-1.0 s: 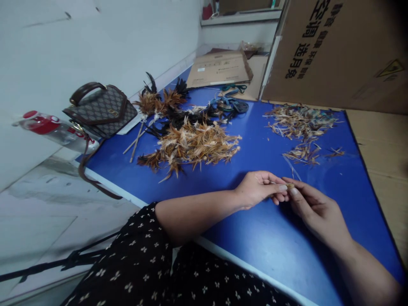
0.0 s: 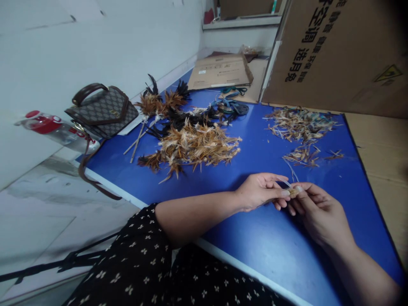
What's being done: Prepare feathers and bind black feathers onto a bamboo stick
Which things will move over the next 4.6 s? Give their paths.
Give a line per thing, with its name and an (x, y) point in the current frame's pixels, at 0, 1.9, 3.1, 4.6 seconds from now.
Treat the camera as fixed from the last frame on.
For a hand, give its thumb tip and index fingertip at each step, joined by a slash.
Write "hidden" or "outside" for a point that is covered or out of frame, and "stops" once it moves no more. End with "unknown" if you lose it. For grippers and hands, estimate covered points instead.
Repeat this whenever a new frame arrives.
small brown feather bundle: (291, 193) (283, 197) (282, 201) (280, 210)
strip of white binding ribbon: (292, 189) (298, 175) (274, 211) (285, 204)
left hand: (296, 194)/(290, 181) (287, 198)/(285, 201) (294, 197)/(284, 191) (294, 203)/(288, 204)
right hand: (294, 186)/(289, 189) (292, 205)/(288, 205) (290, 192)/(285, 191) (287, 198)/(282, 196)

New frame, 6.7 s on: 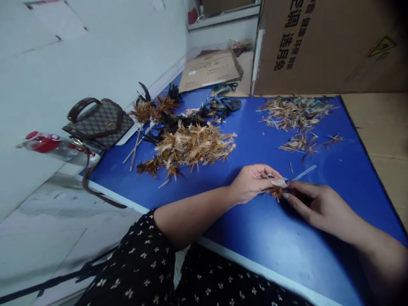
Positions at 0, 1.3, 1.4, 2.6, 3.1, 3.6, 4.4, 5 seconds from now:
small brown feather bundle: (276, 190) (279, 197) (280, 197) (282, 188) (283, 186) (281, 186) (275, 184) (277, 189)
strip of white binding ribbon: (301, 175) (310, 170) (309, 171) (286, 172) (268, 162) (270, 163) (273, 164) (278, 167)
left hand: (289, 184)/(279, 179) (293, 194)/(279, 187) (294, 195)/(280, 188) (292, 187)/(275, 184) (290, 184)/(275, 182) (291, 185)/(277, 182) (287, 181)/(272, 182) (282, 184)/(269, 182)
right hand: (282, 197)/(283, 197) (291, 187)/(287, 184) (287, 186)/(284, 183) (293, 191)/(289, 188) (306, 178)/(303, 174) (288, 186)/(290, 191) (290, 189)/(288, 192) (291, 187)/(293, 198)

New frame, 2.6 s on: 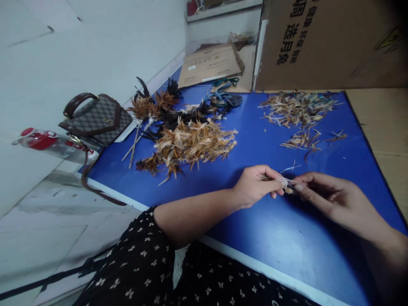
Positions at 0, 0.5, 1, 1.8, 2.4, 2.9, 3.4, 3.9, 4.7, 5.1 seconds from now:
small brown feather bundle: (284, 186) (286, 184) (283, 183) (278, 181) (279, 187) (285, 194) (280, 196) (279, 194) (275, 177) (277, 180)
strip of white binding ribbon: (288, 170) (270, 159) (272, 160) (275, 162) (281, 165) (282, 166) (283, 164) (273, 164) (293, 180) (287, 177)
left hand: (295, 185)/(277, 182) (294, 182)/(277, 180) (294, 183)/(279, 180) (290, 179)/(274, 179) (285, 182)/(271, 179) (293, 184)/(278, 183) (298, 188)/(275, 180) (301, 193)/(283, 186) (289, 175)/(274, 175) (284, 179)/(278, 181)
right hand: (295, 189)/(291, 186) (309, 176)/(306, 172) (291, 183)/(292, 189) (293, 187)/(291, 190) (294, 186)/(296, 196) (294, 184)/(292, 186) (290, 187)/(290, 192) (289, 186)/(291, 191) (305, 177)/(308, 177) (291, 186)/(288, 170)

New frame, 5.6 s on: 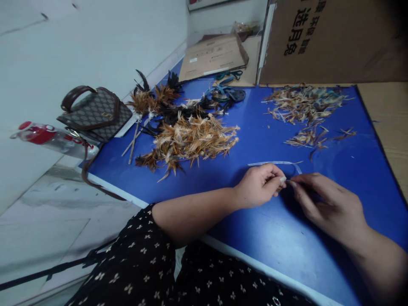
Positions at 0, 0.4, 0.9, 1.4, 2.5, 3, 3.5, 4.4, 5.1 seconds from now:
small brown feather bundle: (281, 184) (280, 183) (282, 179) (287, 181) (287, 180) (292, 179) (294, 189) (282, 184) (277, 194)
strip of white binding ribbon: (284, 163) (257, 159) (256, 155) (258, 155) (260, 155) (262, 155) (265, 158) (262, 155) (270, 161)
left hand: (287, 180)/(282, 181) (286, 178)/(281, 179) (291, 180)/(281, 175) (287, 183)/(287, 183) (281, 179)/(279, 182) (281, 181)/(281, 184) (290, 189)/(289, 188) (288, 167)/(280, 170) (306, 190)/(287, 189)
right hand: (293, 187)/(289, 184) (289, 191)/(282, 184) (288, 187)/(285, 184) (291, 181)/(290, 185) (296, 181)/(294, 180) (305, 182)/(301, 180) (296, 191)/(286, 189) (304, 186)/(291, 180) (297, 188)/(291, 179)

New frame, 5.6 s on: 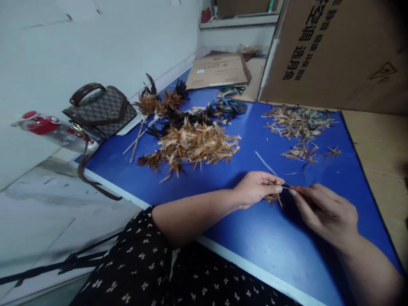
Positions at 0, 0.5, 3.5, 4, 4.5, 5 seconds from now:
small brown feather bundle: (274, 195) (280, 193) (283, 192) (281, 196) (276, 194) (278, 200)
strip of white binding ribbon: (268, 167) (269, 165) (283, 172) (280, 175) (278, 175) (269, 164)
silver-handled scissors: outside outside (308, 216) (305, 216) stops
left hand: (288, 191)/(284, 183) (294, 190)/(283, 184) (292, 177)/(281, 178) (286, 181)/(278, 181) (279, 180)/(275, 180) (285, 188)/(279, 184)
right hand: (293, 196)/(290, 192) (285, 196)/(282, 195) (295, 226)/(302, 219) (292, 226)/(299, 222) (295, 228)/(297, 223) (289, 226)/(298, 223)

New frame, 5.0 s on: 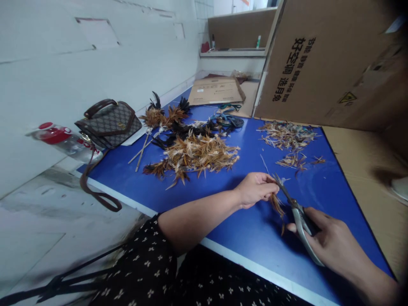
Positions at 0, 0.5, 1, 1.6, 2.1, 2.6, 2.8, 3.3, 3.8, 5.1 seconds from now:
small brown feather bundle: (276, 201) (277, 201) (281, 194) (287, 201) (232, 164) hidden hidden hidden hidden hidden
strip of white binding ribbon: (267, 169) (266, 169) (269, 196) (280, 209) (282, 201) stops
silver-handled scissors: (298, 214) (301, 214) (346, 212) (376, 230) stops
left hand: (281, 190)/(276, 187) (286, 189)/(276, 187) (281, 182)/(277, 179) (303, 199)/(288, 190) (237, 152)/(240, 155) (204, 168)/(209, 166) (193, 178)/(196, 175) (187, 186)/(189, 184) (188, 186)/(188, 185) (185, 181)/(184, 178)
right hand: (288, 225)/(295, 223) (289, 225)/(300, 222) (340, 213)/(362, 224) (308, 224)/(303, 210) (314, 254)/(303, 245) (319, 256)/(306, 245) (296, 251)/(284, 248) (290, 181)/(287, 173) outside outside

